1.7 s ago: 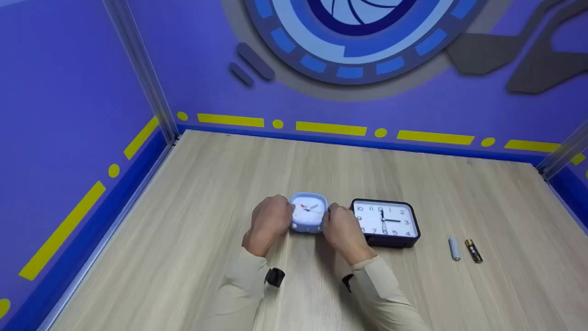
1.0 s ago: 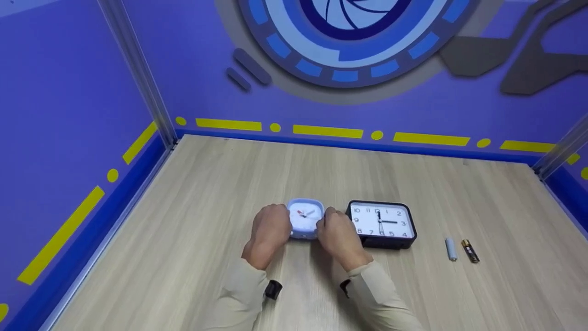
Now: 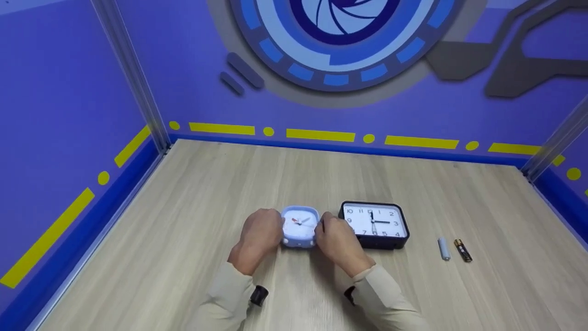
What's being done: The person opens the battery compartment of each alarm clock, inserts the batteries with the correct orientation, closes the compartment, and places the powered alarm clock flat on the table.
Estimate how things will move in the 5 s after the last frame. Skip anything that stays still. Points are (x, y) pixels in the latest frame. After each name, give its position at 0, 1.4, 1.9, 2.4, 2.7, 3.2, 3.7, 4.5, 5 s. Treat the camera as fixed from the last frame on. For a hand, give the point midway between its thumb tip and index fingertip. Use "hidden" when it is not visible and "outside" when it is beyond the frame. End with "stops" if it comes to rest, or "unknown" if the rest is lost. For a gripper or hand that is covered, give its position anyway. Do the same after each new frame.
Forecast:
light blue alarm clock: (300, 226) (304, 233) (311, 246) (322, 260) (331, 271) (341, 278) (359, 287) stops
left hand: (283, 229) (283, 239) (295, 245) (304, 256) (313, 267) (320, 276) (337, 285) stops
right hand: (324, 229) (328, 235) (337, 245) (348, 261) (358, 274) (366, 279) (385, 288) stops

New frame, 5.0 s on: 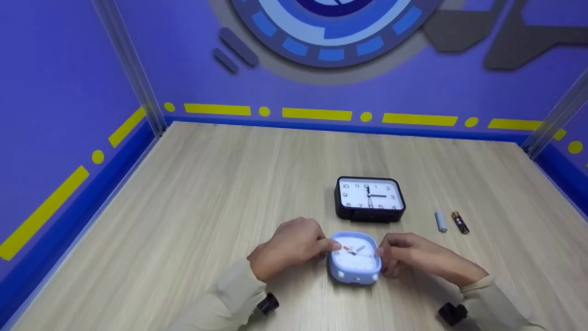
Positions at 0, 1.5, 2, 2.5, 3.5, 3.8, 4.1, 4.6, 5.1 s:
left hand: (331, 254) (336, 253) (339, 254) (342, 251) (346, 251) stops
right hand: (383, 258) (381, 261) (377, 254) (382, 261) (384, 264) (381, 263) (378, 261) (375, 262) (370, 256)

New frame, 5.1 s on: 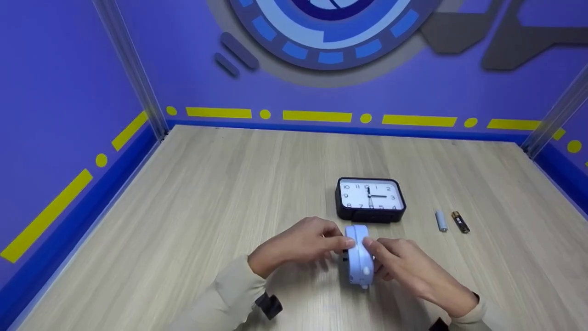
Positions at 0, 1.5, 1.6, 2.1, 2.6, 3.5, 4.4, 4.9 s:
right hand: (370, 255) (377, 248) (377, 248) (384, 253) (384, 256) (384, 259) (372, 255) (361, 271)

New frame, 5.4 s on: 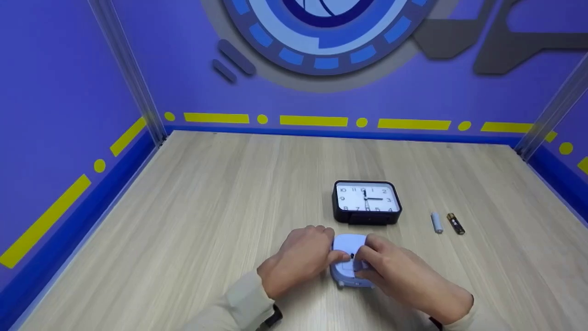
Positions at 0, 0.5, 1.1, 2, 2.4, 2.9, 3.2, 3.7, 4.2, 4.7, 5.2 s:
light blue battery cover: (350, 269) (350, 270) (351, 267) (350, 265) (350, 266) (350, 266) (350, 266) (349, 266) (350, 265) (357, 258) (364, 253)
right hand: (359, 271) (358, 273) (360, 274) (362, 270) (362, 274) (364, 273) (364, 273) (363, 275) (364, 276) (370, 266) (377, 261)

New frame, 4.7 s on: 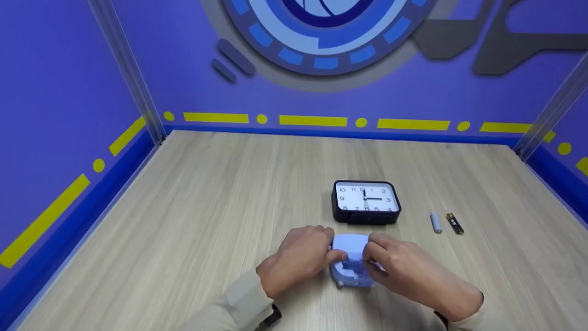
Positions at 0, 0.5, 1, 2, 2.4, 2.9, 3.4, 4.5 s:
light blue battery cover: (356, 257) (364, 253) (366, 251) (377, 248) (384, 249) (390, 250) (392, 252) (392, 256)
right hand: (369, 266) (376, 261) (379, 260) (393, 256) (398, 256) (401, 257) (406, 255) (408, 259)

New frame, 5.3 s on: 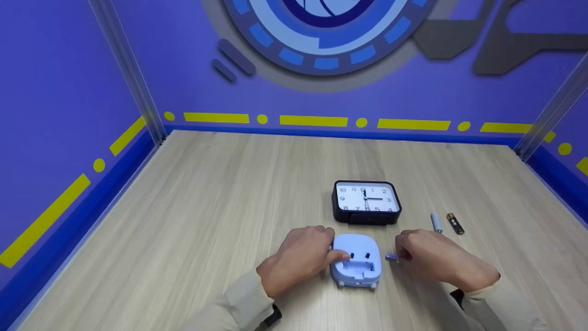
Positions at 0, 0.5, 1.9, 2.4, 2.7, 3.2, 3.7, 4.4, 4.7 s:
right hand: (406, 261) (404, 264) (397, 244) (408, 230) (412, 226) (418, 221) (425, 220) (431, 216) (432, 215)

